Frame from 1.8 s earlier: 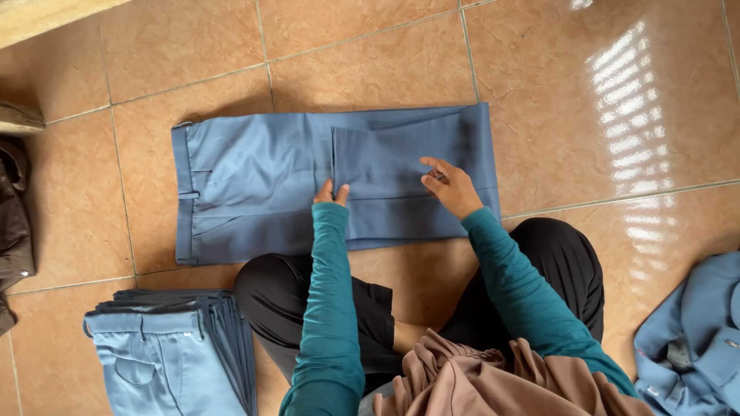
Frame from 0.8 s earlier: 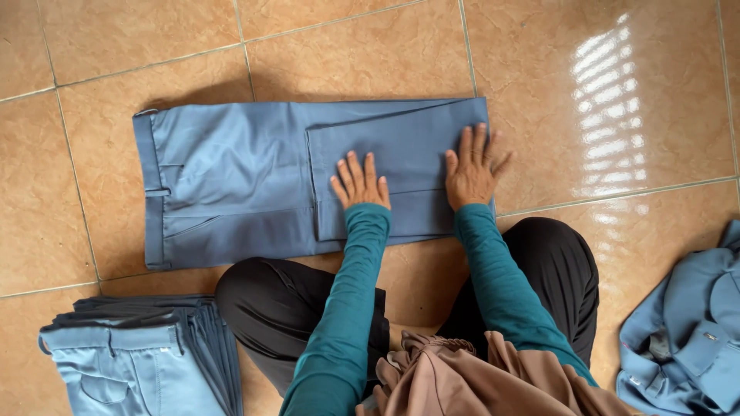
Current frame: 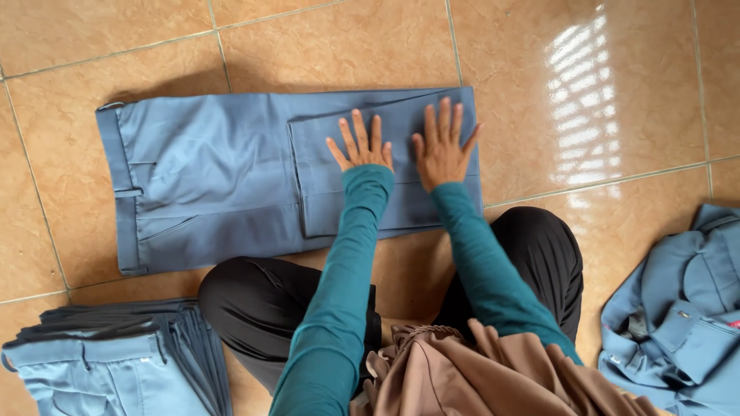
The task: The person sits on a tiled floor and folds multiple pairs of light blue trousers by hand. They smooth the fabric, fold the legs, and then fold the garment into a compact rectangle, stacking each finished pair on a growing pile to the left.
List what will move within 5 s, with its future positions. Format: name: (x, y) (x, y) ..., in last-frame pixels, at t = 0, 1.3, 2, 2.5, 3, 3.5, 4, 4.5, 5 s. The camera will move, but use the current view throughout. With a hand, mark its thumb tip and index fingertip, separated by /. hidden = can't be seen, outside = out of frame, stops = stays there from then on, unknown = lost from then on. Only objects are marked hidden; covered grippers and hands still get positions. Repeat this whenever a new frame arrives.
light blue trousers: (289, 173) (282, 175) (320, 236) (314, 182) (371, 167) (356, 178) (357, 177) (365, 167) (365, 167)
left hand: (389, 145)/(377, 118) (354, 215)/(325, 189) (424, 266)/(410, 226) (424, 244)/(414, 232) (342, 213)/(343, 204) (305, 224)/(295, 204) (260, 212)/(288, 221) (367, 208)/(355, 183) (355, 210)/(343, 187)
right hand: (413, 134)/(428, 105) (459, 178)/(474, 159) (508, 188)/(515, 166) (344, 212)/(354, 177) (428, 206)/(420, 175) (422, 204)/(418, 175) (423, 206)/(409, 179) (370, 216)/(371, 188) (352, 208)/(347, 183)

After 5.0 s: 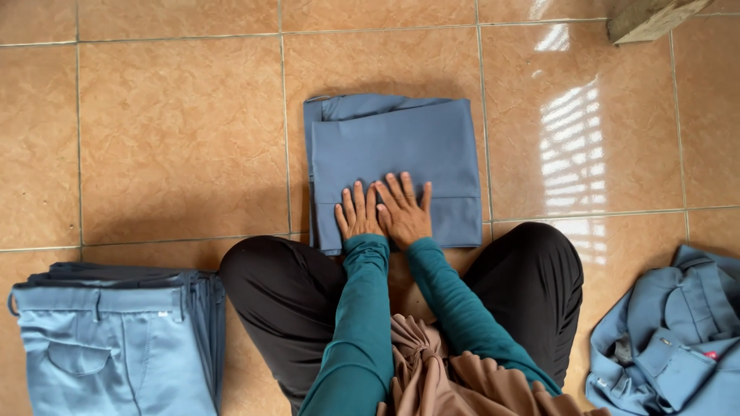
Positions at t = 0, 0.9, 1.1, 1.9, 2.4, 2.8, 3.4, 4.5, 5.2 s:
light blue trousers: (393, 171) (393, 171) (393, 171) (393, 171) (393, 171) (393, 171) (393, 171) (393, 171) (402, 189)
left hand: (380, 209)/(372, 187) (384, 209)/(375, 184) (385, 209)/(376, 184) (389, 209)/(380, 184) (387, 210)/(379, 185) (388, 211)/(380, 186) (386, 211)/(377, 186) (356, 209)/(314, 188) (352, 219)/(354, 213)
right hand: (378, 207)/(377, 183) (433, 138)/(444, 116) (465, 114)/(457, 102) (461, 80)/(478, 108) (386, 169)/(391, 142) (454, 164)/(474, 143) (446, 206)/(470, 188) (462, 180)/(479, 158) (445, 250)/(435, 204)

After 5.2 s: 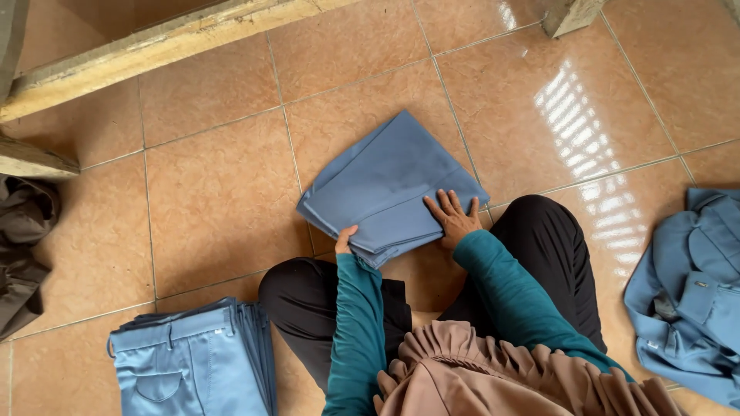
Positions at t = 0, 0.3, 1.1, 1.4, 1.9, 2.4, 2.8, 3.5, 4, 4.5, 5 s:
light blue trousers: (391, 191) (345, 224) (389, 177) (395, 170) (394, 167) (389, 175) (387, 179) (385, 170) stops
left hand: (356, 227)/(361, 225) (339, 218)/(317, 221) (317, 224)/(306, 228) (323, 221)/(314, 225) (333, 211)/(326, 214) (326, 212)/(324, 213) (328, 202)/(324, 207) (413, 190)/(406, 168) (361, 187)/(347, 172) (421, 206)/(414, 183) (349, 197)/(335, 184)
right hand: (446, 238)/(424, 198) (419, 239)/(399, 230) (449, 204)/(456, 184) (463, 203)/(467, 200) (469, 202)/(474, 203) (452, 173)/(455, 177) (449, 168)/(454, 170) (415, 177)/(424, 156) stops

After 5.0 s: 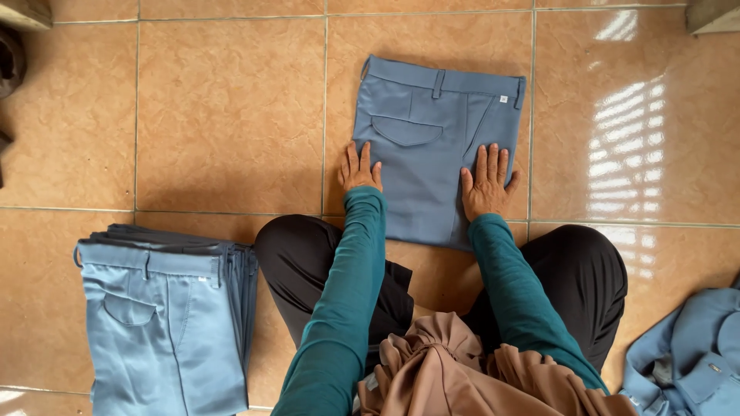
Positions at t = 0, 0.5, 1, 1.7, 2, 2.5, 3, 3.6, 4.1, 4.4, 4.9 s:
light blue trousers: (434, 153) (440, 160) (399, 169) (163, 334) (169, 330) (154, 341) stops
left hand: (378, 163)/(367, 143) (396, 168)/(367, 167) (341, 137)/(320, 132) (103, 344)/(89, 349) (116, 336)/(100, 340) (168, 292)/(128, 294) (193, 288)/(158, 284) (270, 214)/(238, 197) (329, 197)/(305, 179) (428, 206)/(412, 185) (551, 191)/(538, 163)
right hand: (463, 170)/(482, 148) (485, 161)/(512, 150) (426, 163)/(446, 136) (215, 357)/(218, 311) (210, 373)/(214, 341) (190, 267)/(187, 246) (201, 269)/(190, 245) (275, 205)/(281, 178) (351, 192)/(359, 170) (441, 196)/(454, 180) (577, 197)/(589, 184)

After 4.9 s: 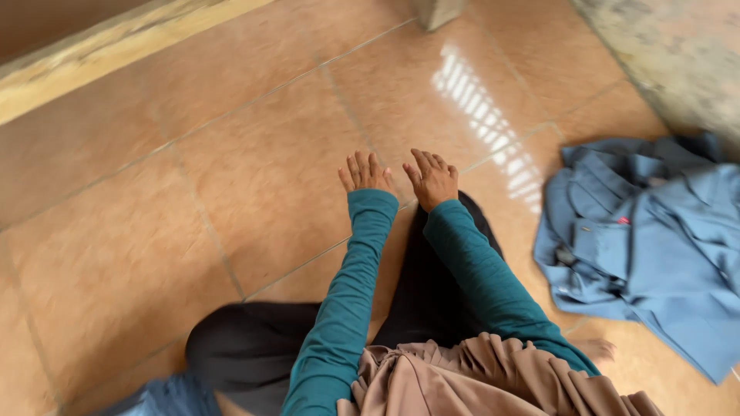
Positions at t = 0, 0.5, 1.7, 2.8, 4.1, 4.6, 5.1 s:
light blue trousers: (688, 260) (688, 260) (602, 228) (536, 205) (351, 172) (322, 187) (250, 215)
left hand: (388, 169)/(370, 155) (544, 216)/(541, 201) (498, 205)/(477, 183) (391, 130)/(379, 133) (212, 240)/(193, 262) (320, 201)/(308, 186) (238, 238)/(225, 221)
right hand: (405, 163)/(413, 150) (564, 212)/(575, 202) (523, 222)/(520, 214) (518, 161)/(533, 137) (329, 182)/(319, 166) (343, 200)/(328, 181) (374, 171)/(366, 129)

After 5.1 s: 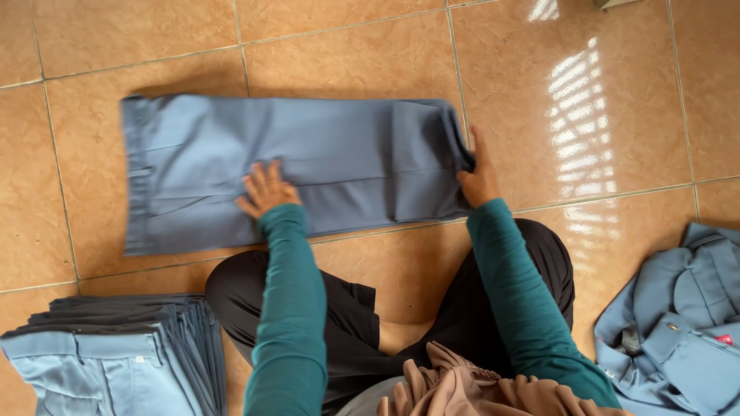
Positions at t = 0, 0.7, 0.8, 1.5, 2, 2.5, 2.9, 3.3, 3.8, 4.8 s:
light blue trousers: (306, 173) (304, 181) (301, 182) (299, 185) (306, 185) (298, 186) (305, 182) (312, 182) stops
left hand: (283, 185)/(275, 163) (344, 178)/(331, 155) (337, 179)/(325, 155) (372, 218)/(370, 205) (347, 209)/(349, 208) (352, 220)/(353, 218) (356, 225)/(349, 195) (341, 238)/(342, 227) (420, 169)/(418, 145) (427, 145)/(423, 119)
right hand: (460, 174)/(473, 123) (547, 145)/(560, 135) (532, 158)/(543, 142) (524, 177)/(535, 171) (538, 155)/(549, 154) (519, 171)/(532, 165) (517, 161)/(532, 159) (530, 166)/(543, 165) (422, 162)/(427, 139) (491, 130)/(511, 113)

